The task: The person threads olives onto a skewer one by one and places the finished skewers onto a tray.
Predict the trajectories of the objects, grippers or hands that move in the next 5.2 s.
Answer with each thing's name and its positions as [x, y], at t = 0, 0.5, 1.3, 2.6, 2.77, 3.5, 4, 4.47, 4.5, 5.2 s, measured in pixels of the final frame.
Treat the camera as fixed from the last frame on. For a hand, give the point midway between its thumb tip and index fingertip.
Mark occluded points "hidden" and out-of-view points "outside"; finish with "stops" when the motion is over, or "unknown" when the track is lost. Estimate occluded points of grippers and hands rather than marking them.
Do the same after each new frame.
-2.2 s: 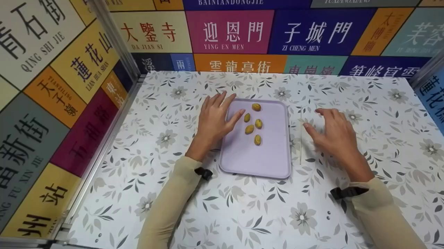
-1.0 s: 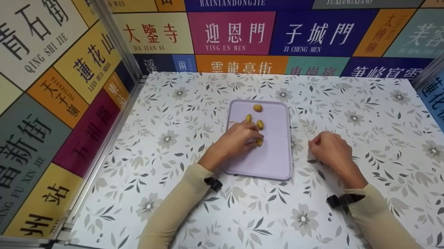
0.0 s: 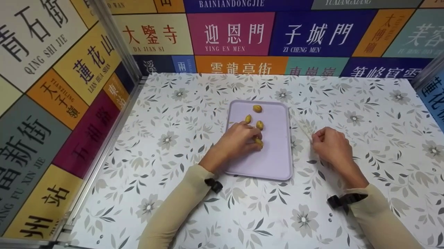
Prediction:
thin wooden skewer: [305, 132] [297, 125] [272, 128] [270, 127] stops
yellow-green olive: [259, 142] [257, 127] [243, 110] [244, 108] [244, 108] [240, 106] [241, 107] [242, 108] [242, 108] [249, 115]
left hand: [265, 140] [265, 126] [252, 106] [251, 104] [249, 104] [244, 101] [244, 102] [246, 104] [246, 104] [256, 112]
right hand: [318, 135] [308, 130] [298, 138] stops

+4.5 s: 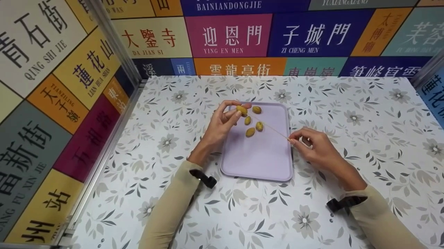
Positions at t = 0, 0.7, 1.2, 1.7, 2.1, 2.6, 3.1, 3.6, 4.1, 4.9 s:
thin wooden skewer: [269, 127] [268, 127] [268, 128] [269, 131] [268, 130] [261, 119] [258, 120] [254, 124] [249, 124] [255, 114]
yellow-green olive: [241, 110] [249, 116] [254, 120] [260, 128] [263, 129] [250, 118] [251, 121] [258, 128] [269, 137] [277, 129]
left hand: [245, 106] [255, 114] [259, 118] [266, 127] [269, 127] [256, 115] [257, 119] [265, 127] [275, 135] [257, 129]
right hand: [294, 138] [295, 139] [293, 139] [290, 139] [288, 137] [297, 129] [297, 133] [291, 138] [286, 140] [294, 132]

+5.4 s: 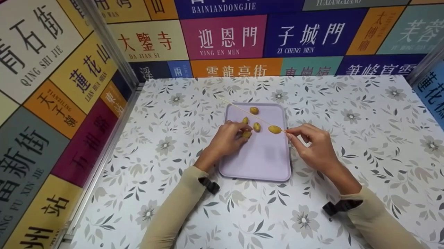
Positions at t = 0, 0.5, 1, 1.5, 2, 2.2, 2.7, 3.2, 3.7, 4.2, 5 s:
yellow-green olive: [247, 134] [247, 118] [235, 107] [221, 102] [218, 99] [218, 99] [221, 101] [223, 101] [226, 99] [228, 103] [241, 108]
left hand: [254, 130] [253, 116] [239, 103] [225, 98] [222, 96] [222, 96] [225, 98] [228, 99] [228, 96] [232, 99] [245, 106]

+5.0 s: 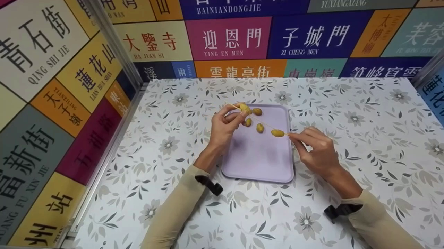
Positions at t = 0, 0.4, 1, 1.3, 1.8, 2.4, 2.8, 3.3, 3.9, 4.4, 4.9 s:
thin wooden skewer: [261, 120] [260, 121] [257, 121] [255, 121] [254, 121] [274, 115] [275, 115] [274, 116] [267, 117] [262, 119] [260, 122]
yellow-green olive: [277, 133] [277, 133] [277, 134] [274, 135] [272, 134] [286, 131] [286, 131] [286, 131] [286, 133] [283, 135] [282, 137]
yellow-green olive: [245, 109] [251, 113] [258, 119] [260, 121] [262, 122] [277, 118] [278, 117] [277, 118] [276, 119] [273, 124] [272, 125]
yellow-green olive: [260, 128] [260, 128] [260, 128] [260, 128] [260, 128] [260, 128] [260, 128] [261, 128] [243, 105] [231, 102] [225, 101]
left hand: [249, 107] [254, 111] [261, 118] [263, 120] [264, 119] [264, 123] [265, 119] [266, 124] [247, 101] [236, 99] [230, 98]

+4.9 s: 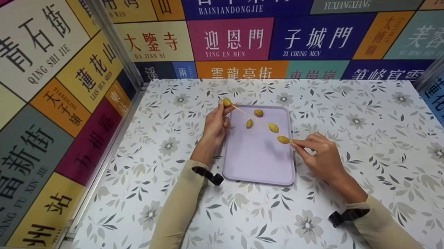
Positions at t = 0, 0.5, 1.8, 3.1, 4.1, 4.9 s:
yellow-green olive: [227, 102] [228, 103] [230, 101] [236, 104] [250, 121] [257, 128]
left hand: [231, 100] [232, 100] [234, 99] [241, 102] [258, 119] [262, 127]

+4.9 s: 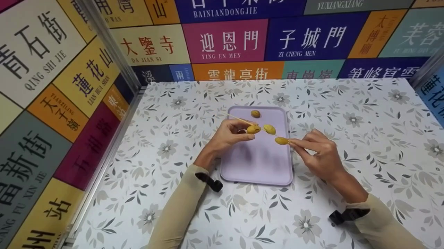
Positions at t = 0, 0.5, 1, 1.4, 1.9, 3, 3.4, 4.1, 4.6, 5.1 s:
thin wooden skewer: [259, 128] [259, 127] [263, 120] [263, 121] [263, 122] stops
yellow-green olive: [246, 125] [246, 125] [246, 125] [247, 125] [246, 129] [234, 110] [229, 106] [225, 107] stops
left hand: [259, 128] [260, 127] [250, 115] [252, 119] [250, 126] [239, 108] [231, 102] stops

